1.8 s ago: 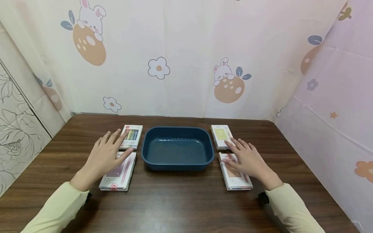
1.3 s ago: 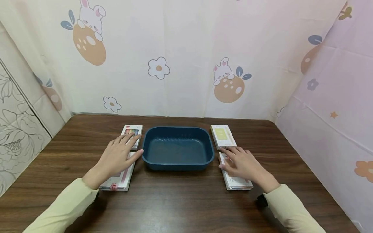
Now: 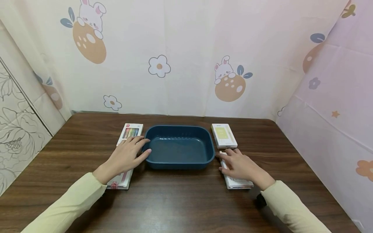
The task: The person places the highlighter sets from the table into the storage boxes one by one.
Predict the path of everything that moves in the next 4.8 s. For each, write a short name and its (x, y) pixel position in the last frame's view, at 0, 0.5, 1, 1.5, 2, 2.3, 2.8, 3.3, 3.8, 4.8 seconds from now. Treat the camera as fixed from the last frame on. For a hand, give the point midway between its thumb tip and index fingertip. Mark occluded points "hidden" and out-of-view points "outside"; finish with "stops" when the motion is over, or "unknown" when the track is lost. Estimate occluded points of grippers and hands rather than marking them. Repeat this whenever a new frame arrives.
orange highlighter box: (236, 171) (236, 171) (236, 170) (238, 162) (231, 149) (223, 144) (208, 140) (200, 140) (197, 144) (194, 149)
right hand: (224, 163) (226, 162) (226, 161) (228, 153) (221, 140) (212, 136) (198, 132) (190, 132) (186, 136) (185, 144)

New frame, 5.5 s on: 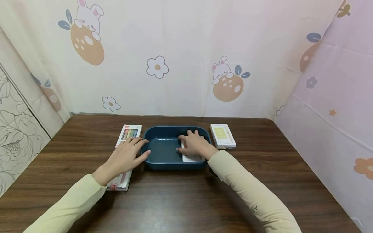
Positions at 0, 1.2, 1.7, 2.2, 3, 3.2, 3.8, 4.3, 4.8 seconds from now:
right hand: (183, 144) (191, 132) (203, 128) (216, 127) (223, 131) stops

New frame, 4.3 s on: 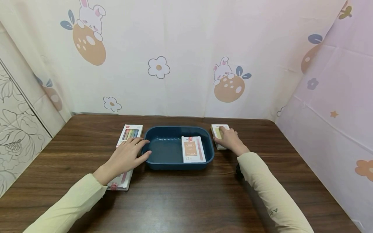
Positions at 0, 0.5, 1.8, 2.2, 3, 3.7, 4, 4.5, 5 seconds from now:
yellow highlighter box: (223, 137) (224, 137) (224, 130) (221, 130) (204, 133) (194, 140) (194, 142) (194, 146) (194, 146)
right hand: (223, 133) (224, 133) (225, 126) (221, 126) (204, 132) (194, 138) (193, 141) (193, 143) (193, 144)

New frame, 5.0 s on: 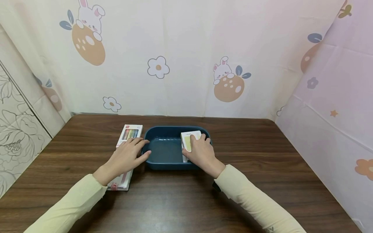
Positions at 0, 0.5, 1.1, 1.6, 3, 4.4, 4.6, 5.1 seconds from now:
right hand: (193, 144) (192, 143) (196, 139) (205, 132) (211, 139) stops

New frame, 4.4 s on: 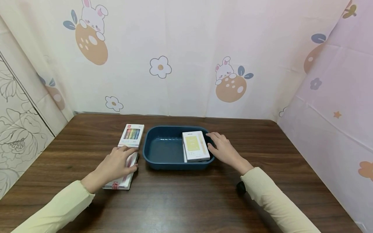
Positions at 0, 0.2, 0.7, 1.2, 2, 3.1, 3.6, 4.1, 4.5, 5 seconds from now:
purple highlighter box: (121, 170) (121, 170) (120, 170) (119, 166) (125, 153) (159, 140) (165, 143) (165, 147) stops
left hand: (141, 159) (142, 159) (141, 160) (140, 155) (147, 142) (179, 130) (184, 132) (183, 138) (182, 141) (182, 142)

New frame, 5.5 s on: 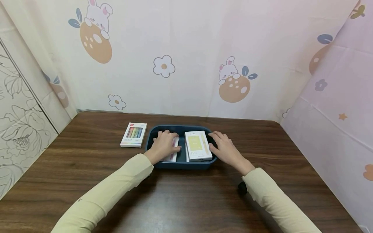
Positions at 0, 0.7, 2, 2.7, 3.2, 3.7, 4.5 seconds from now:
left hand: (184, 142) (183, 138) (156, 123) (146, 130) (146, 133) stops

